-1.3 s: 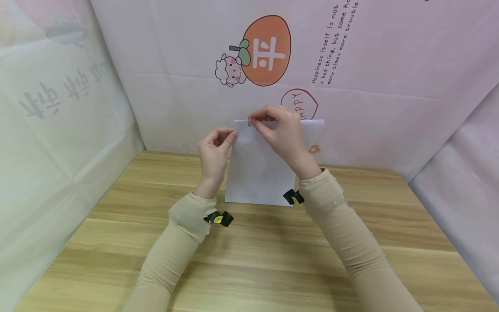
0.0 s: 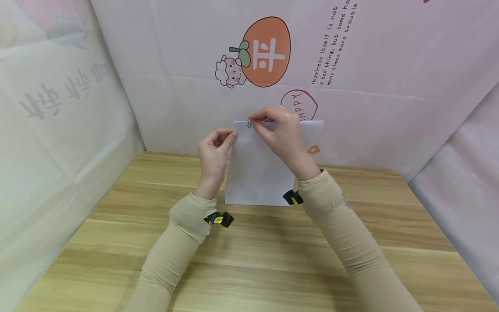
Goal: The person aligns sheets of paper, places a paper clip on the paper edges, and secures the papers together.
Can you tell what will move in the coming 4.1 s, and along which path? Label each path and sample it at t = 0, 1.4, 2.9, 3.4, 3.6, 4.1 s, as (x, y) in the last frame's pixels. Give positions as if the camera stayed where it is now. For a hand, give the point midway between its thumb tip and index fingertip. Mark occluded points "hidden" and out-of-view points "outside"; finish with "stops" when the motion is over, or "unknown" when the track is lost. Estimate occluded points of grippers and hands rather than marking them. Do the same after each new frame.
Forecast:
right hand: (256, 119) (256, 121) (257, 121) (264, 122) (267, 122) (279, 121)

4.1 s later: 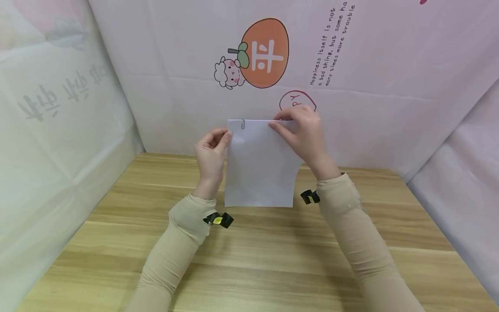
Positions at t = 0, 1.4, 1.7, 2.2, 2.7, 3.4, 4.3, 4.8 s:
right hand: (278, 121) (312, 120) (311, 129) (306, 143) (300, 153) (298, 160) stops

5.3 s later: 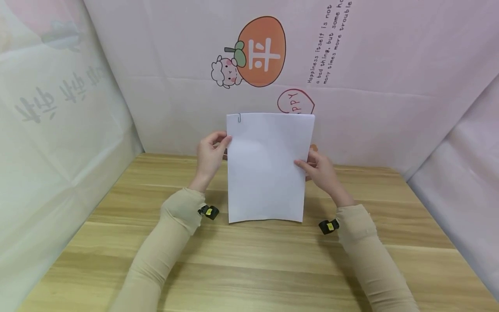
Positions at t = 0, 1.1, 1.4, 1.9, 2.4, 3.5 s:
stack of white paper sheets: (267, 167) (270, 182) (270, 186) (270, 191) (270, 194) (270, 200)
small paper clip: (239, 118) (248, 135) (248, 139) (249, 145) (250, 151) (253, 158)
left hand: (235, 137) (244, 149) (245, 152) (246, 157) (247, 161) (249, 169)
right hand: (300, 158) (300, 169) (300, 174) (299, 177) (299, 179) (297, 185)

